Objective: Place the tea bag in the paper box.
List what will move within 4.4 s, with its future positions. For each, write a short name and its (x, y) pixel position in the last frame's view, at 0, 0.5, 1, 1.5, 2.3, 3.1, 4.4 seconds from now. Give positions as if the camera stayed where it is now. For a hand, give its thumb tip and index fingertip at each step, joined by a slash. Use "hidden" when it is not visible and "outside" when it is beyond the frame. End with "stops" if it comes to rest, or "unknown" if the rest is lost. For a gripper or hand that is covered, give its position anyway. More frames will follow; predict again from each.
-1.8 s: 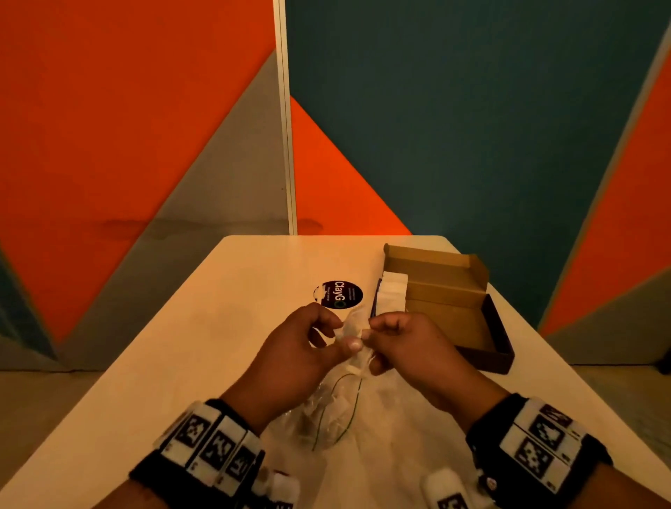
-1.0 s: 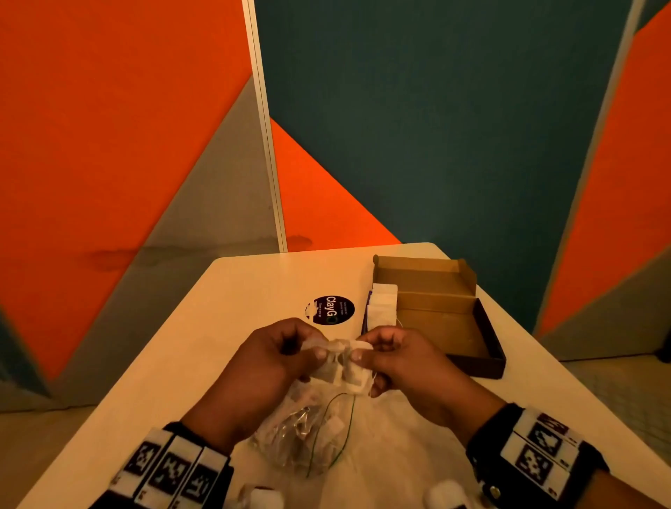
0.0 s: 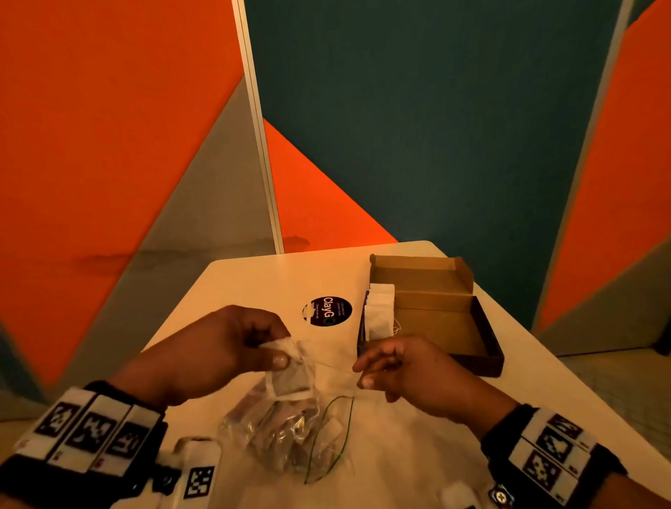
white tea bag: (290, 370) (298, 374) (281, 362) (313, 375) (321, 375) (311, 397) (325, 366)
left hand: (289, 362)/(289, 361) (294, 363)/(297, 363) (285, 349)/(280, 354) (320, 369)/(309, 367) (323, 369)/(319, 347) (312, 373)/(313, 371) (319, 349)/(324, 338)
right hand: (359, 379)/(353, 370) (336, 363)/(319, 356) (373, 378)/(363, 390) (314, 368)/(320, 350) (337, 348)/(336, 351) (357, 359)/(346, 374) (337, 343)/(337, 344)

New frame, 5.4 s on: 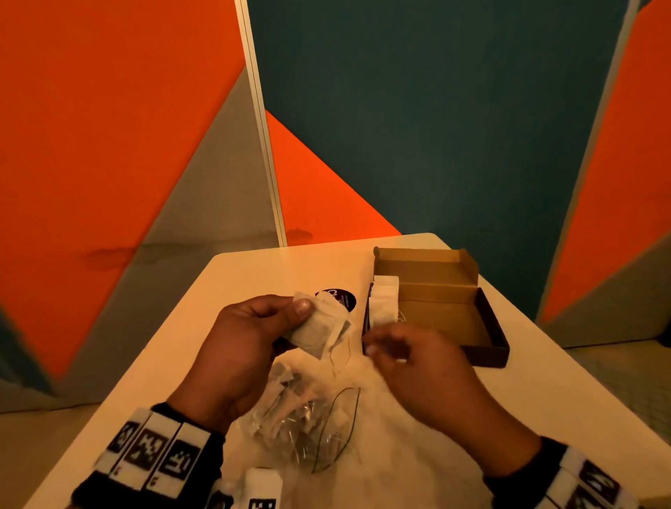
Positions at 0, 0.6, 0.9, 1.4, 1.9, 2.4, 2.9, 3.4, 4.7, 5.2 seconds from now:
white tea bag: (320, 325) (344, 336) (345, 341) (344, 334) (343, 331) (367, 333) (385, 291) (386, 320) (375, 325) (375, 325)
clear plastic zip bag: (302, 420) (302, 420) (302, 420) (302, 420) (302, 420) (302, 420) (305, 412) (295, 409) (286, 425) (285, 427)
left hand: (303, 306)/(315, 310) (319, 326)/(324, 311) (337, 339)/(332, 325) (331, 333)/(322, 324) (330, 329)/(322, 322) (327, 341)/(323, 328) (304, 412)/(298, 395) (304, 414)/(297, 394) (292, 411)/(292, 395) (291, 406)/(289, 396)
right hand: (364, 343)/(357, 337) (360, 322)/(358, 325) (359, 322)/(360, 322) (354, 324)/(349, 319) (346, 331)/(375, 280) (371, 319)/(369, 312) (390, 283)/(394, 280) (385, 317)/(388, 313) (339, 422)/(329, 426) (320, 426)/(305, 407)

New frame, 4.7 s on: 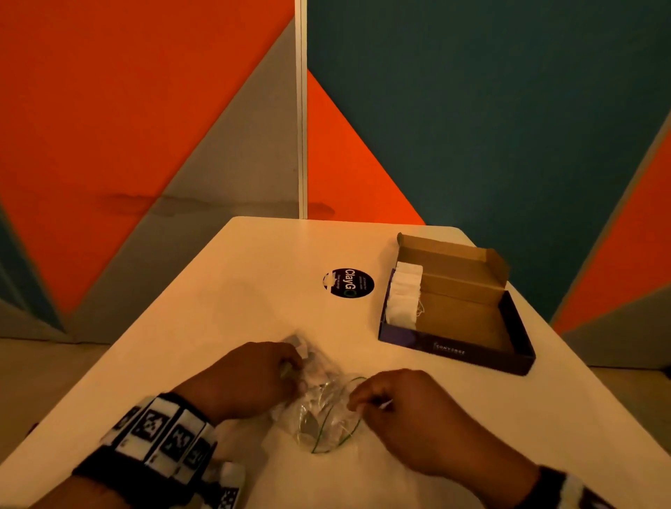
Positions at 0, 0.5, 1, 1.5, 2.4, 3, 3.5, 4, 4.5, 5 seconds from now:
white tea bag: hidden hidden hidden hidden hidden hidden (346, 415) (360, 401) (385, 344) (361, 333)
clear plastic zip bag: (318, 401) (316, 393) (314, 394) (318, 397) (323, 399) (317, 398) (317, 398) (318, 397) (338, 425) (338, 425)
left hand: (305, 384)/(305, 368) (304, 378)/(301, 368) (305, 381)/(301, 370) (305, 381)/(301, 370) (302, 384)/(301, 370) (305, 387)/(301, 373) (306, 388)/(300, 371) (304, 389)/(300, 373) (364, 336)/(353, 330) (337, 306)/(339, 310)
right hand: (356, 404)/(344, 406) (332, 403)/(318, 382) (335, 401)/(329, 390) (340, 406)/(332, 390) (367, 400)/(365, 396) (346, 421)/(337, 411) (356, 402)/(342, 397) (376, 385)/(365, 382) (395, 346)/(383, 349) (397, 356)/(386, 343)

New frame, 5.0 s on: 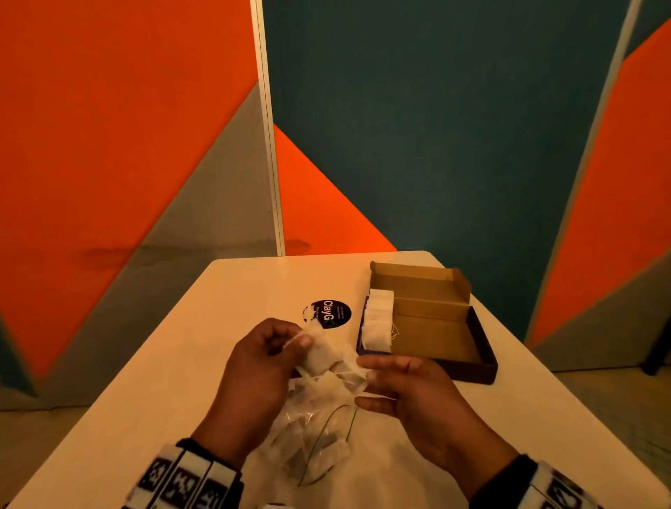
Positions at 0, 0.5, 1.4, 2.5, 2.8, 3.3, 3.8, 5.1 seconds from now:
white tea bag: (330, 360) (317, 375) (334, 406) (316, 410) (313, 412) (299, 396) (305, 407) (345, 397)
left hand: (307, 337)/(309, 340) (320, 377)/(312, 334) (345, 394)/(330, 392) (322, 396)/(331, 395) (320, 399)/(328, 395) (308, 380)/(314, 383) (306, 385)/(314, 392) (334, 384)/(335, 376)
right hand: (366, 377)/(354, 366) (352, 376)/(354, 353) (346, 390)/(342, 379) (336, 398)/(334, 373) (356, 381)/(348, 382) (393, 370)/(383, 370) (347, 405)/(338, 415) (373, 363)/(351, 360)

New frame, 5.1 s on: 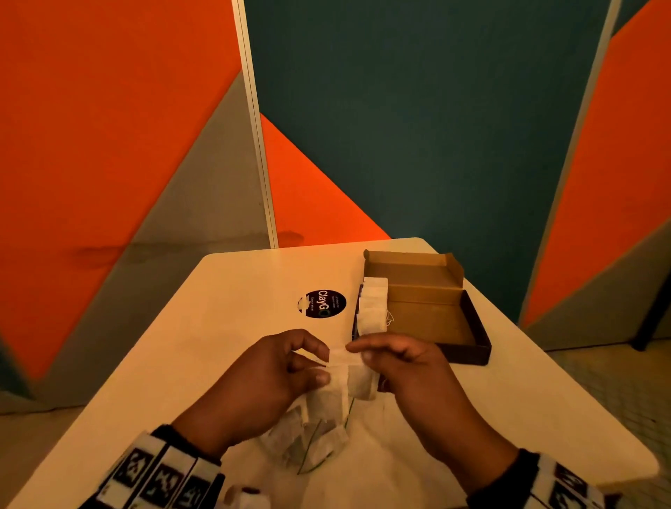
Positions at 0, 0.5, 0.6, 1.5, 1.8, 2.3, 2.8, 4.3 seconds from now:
white tea bag: (341, 383) (327, 404) (324, 399) (253, 371) (304, 386) (270, 370) (324, 408) (370, 296)
clear plastic zip bag: (304, 439) (304, 439) (304, 439) (304, 439) (304, 439) (304, 439) (304, 439) (291, 410)
left hand: (329, 372)/(330, 363) (302, 368)/(315, 378) (308, 364)/(327, 367) (269, 348)/(270, 352) (317, 370)/(316, 369) (280, 354)/(280, 352) (320, 403)/(317, 396) (298, 435)/(295, 389)
right hand: (367, 349)/(345, 347) (372, 381)/(349, 393) (357, 376)/(336, 382) (393, 371)/(384, 369) (315, 392)/(310, 373) (368, 370)/(361, 372) (342, 361)/(324, 352) (380, 283)/(374, 276)

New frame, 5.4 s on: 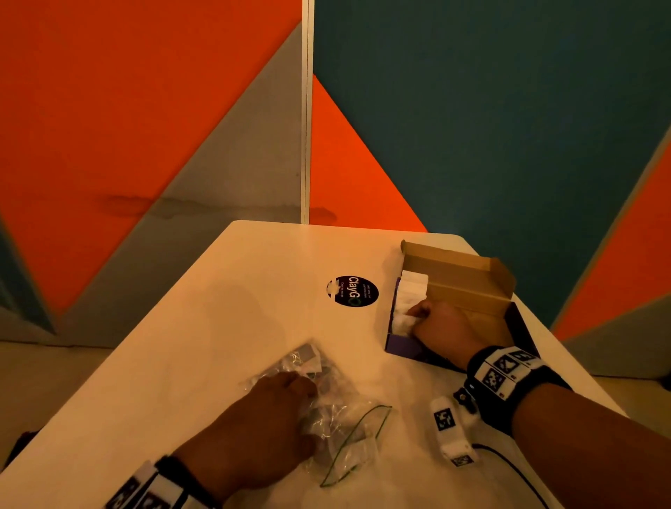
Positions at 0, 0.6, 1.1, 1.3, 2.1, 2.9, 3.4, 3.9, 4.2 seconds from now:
white tea bag: hidden hidden hidden hidden hidden (354, 425) (402, 392) (405, 380) (392, 367)
clear plastic zip bag: (333, 411) (330, 413) (322, 410) (317, 407) (315, 407) (318, 402) (331, 411) (359, 436) (359, 436)
left hand: (329, 439)/(324, 384) (329, 439)/(324, 383) (302, 433)/(317, 386) (301, 431)/(316, 383) (306, 433)/(313, 381) (307, 429)/(315, 380) (312, 416)/(317, 386) (385, 395)/(379, 388) (360, 372)/(358, 366)
right hand: (421, 329)/(409, 319) (402, 353)/(394, 349) (345, 445)/(335, 397) (342, 438)/(334, 405) (336, 449)/(330, 429) (349, 422)/(335, 407) (390, 390)/(389, 372) (406, 384)/(400, 357) (412, 360)/(409, 359)

